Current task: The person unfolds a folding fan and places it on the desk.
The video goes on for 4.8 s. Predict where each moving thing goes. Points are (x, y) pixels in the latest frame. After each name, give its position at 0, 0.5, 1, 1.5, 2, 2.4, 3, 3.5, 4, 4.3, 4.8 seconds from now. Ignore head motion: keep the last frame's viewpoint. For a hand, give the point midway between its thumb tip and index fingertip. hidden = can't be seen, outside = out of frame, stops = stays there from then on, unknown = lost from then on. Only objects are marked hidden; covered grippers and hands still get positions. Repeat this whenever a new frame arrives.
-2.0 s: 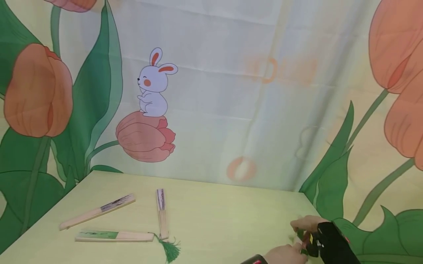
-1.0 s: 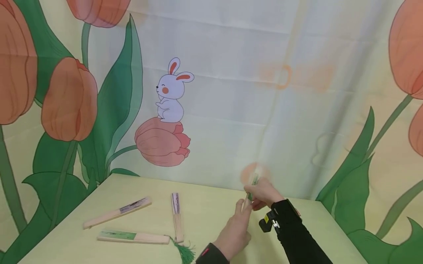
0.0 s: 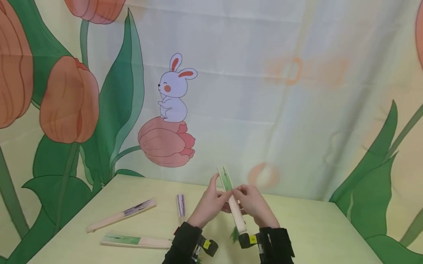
green folding fan with tassel: (231, 198) (233, 200) (232, 198) (232, 193) (233, 187) (233, 184) (232, 178) (230, 174) (231, 170) (231, 168) (235, 163)
left hand: (226, 181) (234, 194) (231, 195) (230, 192) (227, 187) (223, 184) (214, 179) (211, 177) (209, 175) stops
right hand: (230, 190) (232, 201) (232, 198) (233, 194) (237, 190) (241, 186) (246, 183) (252, 182) (259, 180) (261, 179) (268, 178)

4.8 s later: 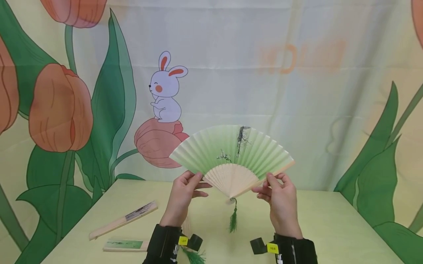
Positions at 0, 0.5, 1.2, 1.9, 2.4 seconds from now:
green folding fan with tassel: (231, 161) (235, 155) (240, 151) (249, 152) (265, 157)
left hand: (204, 172) (204, 173) (206, 173) (193, 167) (200, 172)
right hand: (267, 174) (274, 173) (280, 173) (286, 176) (298, 181)

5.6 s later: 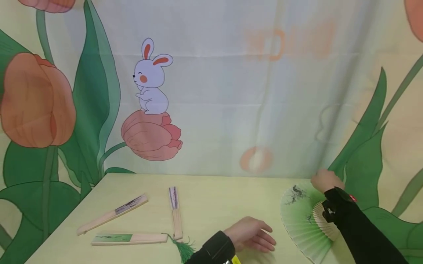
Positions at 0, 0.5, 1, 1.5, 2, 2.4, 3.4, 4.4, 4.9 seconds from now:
white folding fan with red blossoms: (175, 212) (175, 212) (171, 215) (168, 217) (169, 212) (171, 210) (183, 192) (204, 173) (203, 175)
left hand: (268, 227) (210, 199) (177, 198) (171, 207) (172, 212) (175, 212) (193, 189) (216, 171) (218, 175)
right hand: (312, 178) (262, 177) (210, 202) (184, 217) (178, 223) (181, 221) (189, 200) (212, 180) (215, 180)

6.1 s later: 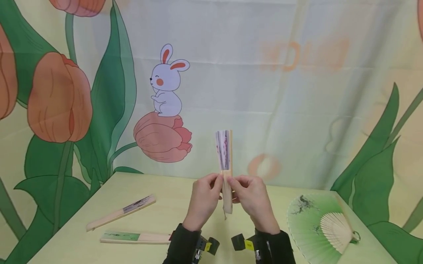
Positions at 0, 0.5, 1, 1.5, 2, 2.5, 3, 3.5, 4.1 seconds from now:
white folding fan with red blossoms: (226, 171) (224, 170) (228, 171) (229, 168) (229, 161) (229, 157) (232, 155) (237, 153) (242, 151)
left hand: (224, 174) (223, 173) (226, 175) (225, 173) (221, 171) (215, 168) (215, 166) (212, 164) (202, 163)
right hand: (226, 178) (225, 176) (227, 176) (231, 175) (238, 172) (244, 172) (250, 170) (256, 168) (263, 166)

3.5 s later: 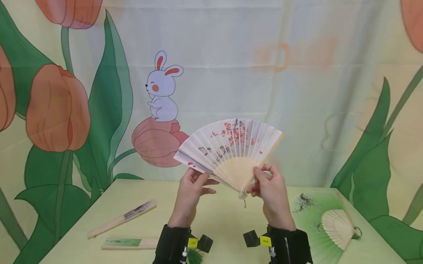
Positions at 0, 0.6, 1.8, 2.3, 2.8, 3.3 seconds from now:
white folding fan with red blossoms: (233, 154) (238, 152) (244, 149) (249, 150) (260, 151) (272, 153)
left hand: (209, 166) (199, 165) (185, 163) (189, 167) (198, 171) (215, 195)
right hand: (253, 167) (259, 166) (267, 163) (273, 163) (284, 167) (295, 165)

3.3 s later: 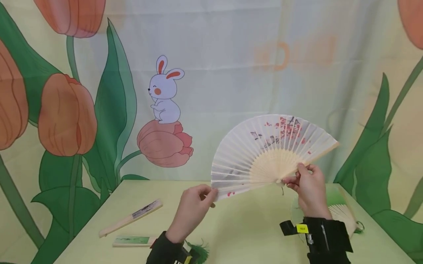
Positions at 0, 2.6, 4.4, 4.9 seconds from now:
white folding fan with red blossoms: (272, 152) hidden (271, 213) (271, 213)
green folding fan with tassel: (145, 241) (145, 241) (146, 249) (151, 234)
left hand: (218, 193) (238, 240) (150, 243) (168, 233)

